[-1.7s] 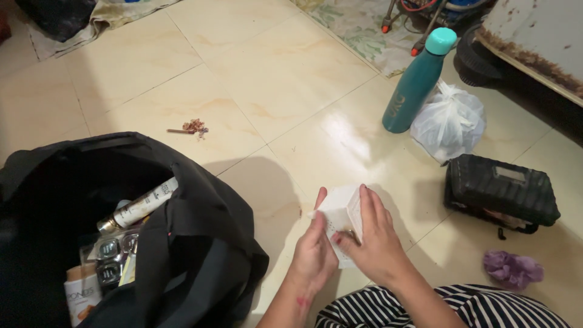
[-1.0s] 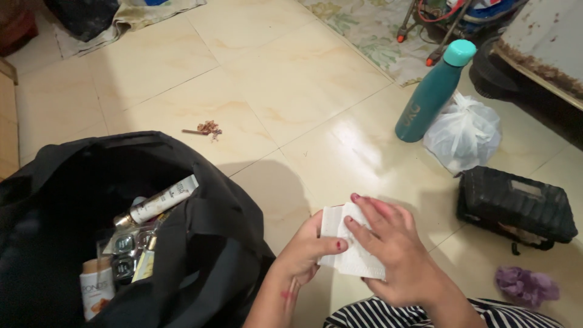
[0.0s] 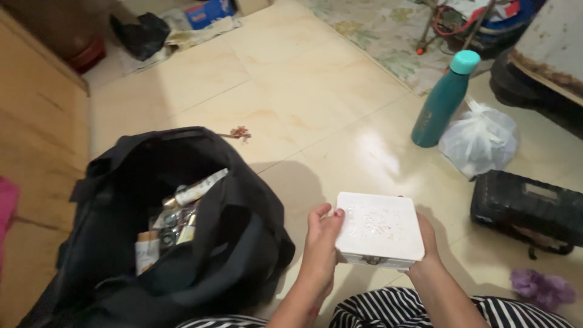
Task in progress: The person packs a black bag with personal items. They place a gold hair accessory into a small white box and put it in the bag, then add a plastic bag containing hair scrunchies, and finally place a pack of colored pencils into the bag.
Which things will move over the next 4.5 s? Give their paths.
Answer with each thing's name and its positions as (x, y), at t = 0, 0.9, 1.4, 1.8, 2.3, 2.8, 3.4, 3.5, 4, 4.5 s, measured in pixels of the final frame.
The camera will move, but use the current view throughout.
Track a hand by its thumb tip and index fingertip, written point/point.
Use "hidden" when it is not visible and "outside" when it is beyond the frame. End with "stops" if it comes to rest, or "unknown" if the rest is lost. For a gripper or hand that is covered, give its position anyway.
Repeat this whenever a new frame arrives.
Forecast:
small white patterned box: (378, 230) (262, 229) (133, 190) (208, 193) (207, 197) (185, 185) (208, 184) (203, 183) (198, 184) (198, 184)
large black fabric bag: (169, 232) (169, 232) (208, 219) (210, 213) (187, 226) (206, 217) (200, 221) (188, 222) (190, 207) (190, 207)
left hand: (335, 214)/(332, 207) (230, 253)/(228, 231) (94, 193)/(101, 184) (188, 182)/(192, 186) (188, 180)/(179, 189) (165, 179)/(163, 175) (194, 193)/(175, 186) (186, 183)/(173, 180) (324, 254)/(338, 243) (323, 222)/(319, 229)
right hand: (406, 198)/(385, 198) (350, 262)/(340, 226) (235, 257)/(196, 234) (238, 260)/(224, 250) (230, 277)/(202, 266) (246, 283)/(224, 268) (240, 291)/(214, 270) (245, 286)/(221, 267) (382, 243)/(374, 220) (425, 216)/(425, 212)

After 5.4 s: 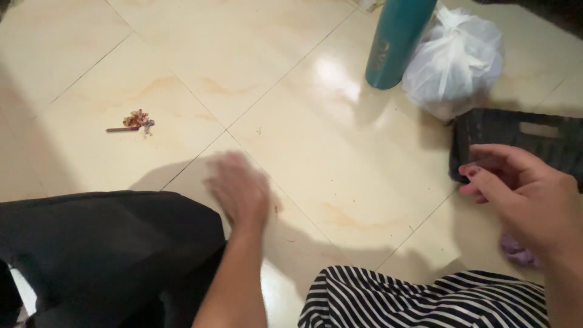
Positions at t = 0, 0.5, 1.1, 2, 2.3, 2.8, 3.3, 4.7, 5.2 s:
white plastic bag: (453, 64) (453, 64) (453, 64) (453, 64) (453, 64) (456, 74) (362, 240) (331, 224) (320, 234)
dark purple scrunchie: hidden hidden hidden hidden hidden hidden hidden (298, 239) (269, 263)
left hand: (269, 185)/(248, 160) (268, 148)/(244, 129) (171, 129)/(135, 112) (226, 105)/(199, 114) (284, 133)/(269, 116) (457, 108)/(448, 95) (360, 266)/(360, 226) (277, 250)/(278, 238) (278, 272)/(271, 235)
right hand: (480, 174)/(480, 154) (497, 172)/(497, 151) (488, 194)/(487, 173) (479, 208)/(488, 179) (548, 168)/outside (552, 162)/(582, 136) (386, 222)/(371, 210) (390, 203)/(387, 196) (361, 263)/(346, 269)

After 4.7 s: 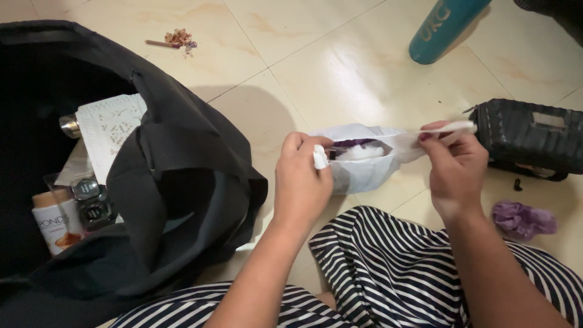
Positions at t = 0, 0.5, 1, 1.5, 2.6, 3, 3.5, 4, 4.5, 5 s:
white plastic bag: (360, 159) (361, 152) (360, 153) (375, 142) (351, 179) (355, 181) (372, 152) (373, 126) (484, 132) (506, 99)
olive green scrunchie: hidden hidden (350, 168) (358, 156) hidden hidden (491, 144) hidden hidden hidden
white fluffy scrunchie: (361, 153) (360, 151) (359, 150) (367, 136) hidden hidden (448, 172) hidden hidden hidden
teal scrunchie: hidden hidden hidden hidden hidden hidden hidden hidden (436, 179) (365, 179)
clear packet of pencils: hidden hidden hidden hidden hidden hidden (448, 144) (475, 183) (455, 174) (455, 174)
dark purple scrunchie: (351, 144) (349, 134) (353, 132) (369, 121) hidden hidden (405, 145) (455, 200) stops
pink fluffy scrunchie: hidden hidden hidden hidden hidden hidden (433, 130) (478, 171) stops
left hand: (324, 155)/(327, 145) (335, 163)/(335, 128) (339, 174)/(347, 118) (334, 163)/(347, 120) (391, 246)/(411, 213) (322, 160)/(323, 156) (308, 118)/(304, 119) (502, 102)/(516, 87) (474, 130)/(484, 117) (508, 77)/(525, 69)
right hand: (426, 139)/(425, 133) (412, 164)/(406, 160) (367, 180)/(371, 132) (409, 138)/(410, 131) (320, 183)/(318, 168) (342, 175)/(339, 165) (445, 146)/(440, 144) (489, 154)/(512, 132) (540, 122)/(550, 92) (538, 112)/(532, 103)

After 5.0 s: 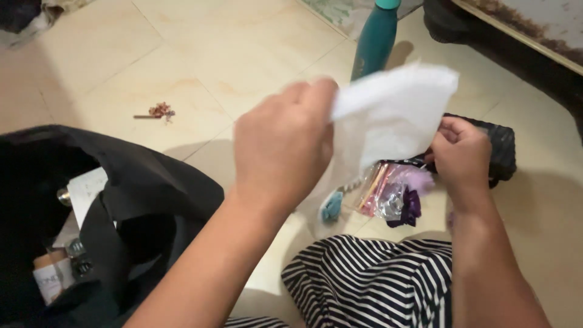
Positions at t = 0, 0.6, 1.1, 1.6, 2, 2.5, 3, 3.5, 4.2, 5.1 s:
white plastic bag: (387, 123) (283, 154) (253, 260) (266, 251) (259, 272) (263, 271) (298, 246) (282, 261) (259, 254) (278, 227)
black fluffy scrunchie: hidden hidden (260, 175) (296, 179) (360, 160) (352, 245) (296, 268) hidden hidden hidden
lavender satin scrunchie: hidden hidden (255, 196) (255, 196) (255, 196) (255, 196) (255, 196) (255, 196) (290, 225) (296, 273)
left hand: (324, 119)/(330, 113) (254, 156)/(217, 127) (253, 244)/(244, 227) (244, 249)/(246, 217) (228, 257)/(225, 209) (243, 247)/(243, 199) (257, 318)/(254, 247) (294, 327)/(312, 323) (250, 305)/(266, 269) (293, 272)/(307, 262)
right hand: (427, 127)/(424, 120) (327, 163)/(326, 142) (275, 245)/(265, 222) (308, 183)/(294, 165) (363, 142)/(354, 133) (342, 226)/(330, 233) (317, 261)/(321, 249) (280, 191)/(291, 187) (315, 226)/(309, 208) (269, 144)/(271, 147)

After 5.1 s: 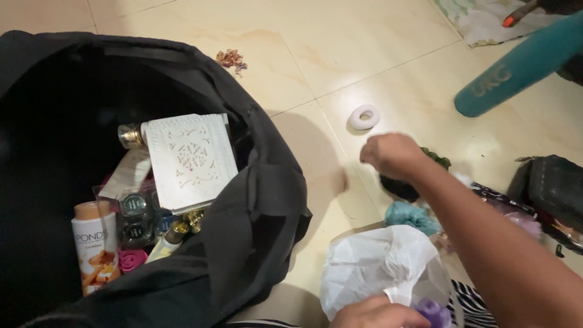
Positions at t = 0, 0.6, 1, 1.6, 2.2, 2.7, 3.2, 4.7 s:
white plastic bag: (383, 269) (389, 279) (405, 304) outside outside (405, 317) (411, 278) (404, 324)
black fluffy scrunchie: (399, 187) (401, 183) (443, 204) (397, 298) (415, 273) (385, 281) (386, 279) hidden
lavender satin scrunchie: (433, 314) (433, 314) (433, 314) (433, 314) (433, 314) (433, 314) outside (407, 284)
left hand: outside/(421, 327) outside outside/(411, 312) (394, 307)/(396, 292) (383, 306)/(380, 278) (377, 309)/(374, 256) (385, 308)/(386, 276) (380, 286)/(379, 285)
right hand: (366, 157)/(365, 161) (403, 199)/(403, 194) (459, 203)/(449, 194) (404, 305)/(401, 260) (438, 268)/(425, 246) (428, 297)/(426, 285) outside/(420, 319) (430, 270)/(430, 260)

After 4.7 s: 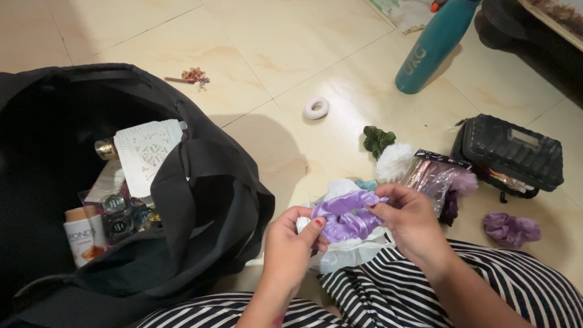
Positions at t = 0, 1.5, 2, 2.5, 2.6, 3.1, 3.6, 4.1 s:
white plastic bag: (346, 244) (344, 247) (331, 234) (343, 213) (341, 211) (328, 221) (337, 246) (346, 231)
lavender satin scrunchie: (348, 215) (343, 223) (326, 212) (327, 210) (327, 209) (329, 209) (332, 209) (334, 208)
olive green scrunchie: (378, 140) (378, 140) (378, 140) (372, 128) (369, 128) (370, 202) (344, 217) (336, 205)
left hand: (323, 219)/(324, 219) (326, 225)/(325, 211) (317, 231)/(305, 193) (319, 227)/(323, 201) (319, 226)/(324, 203) (328, 220)/(328, 204) (315, 216)/(317, 216) (303, 221)/(299, 208)
right hand: (371, 205)/(371, 197) (367, 209)/(360, 200) (344, 220)/(342, 205) (371, 136)/(381, 134) (368, 138)/(380, 135) (383, 177)/(367, 177) (357, 202)/(347, 202) (370, 184)/(356, 182)

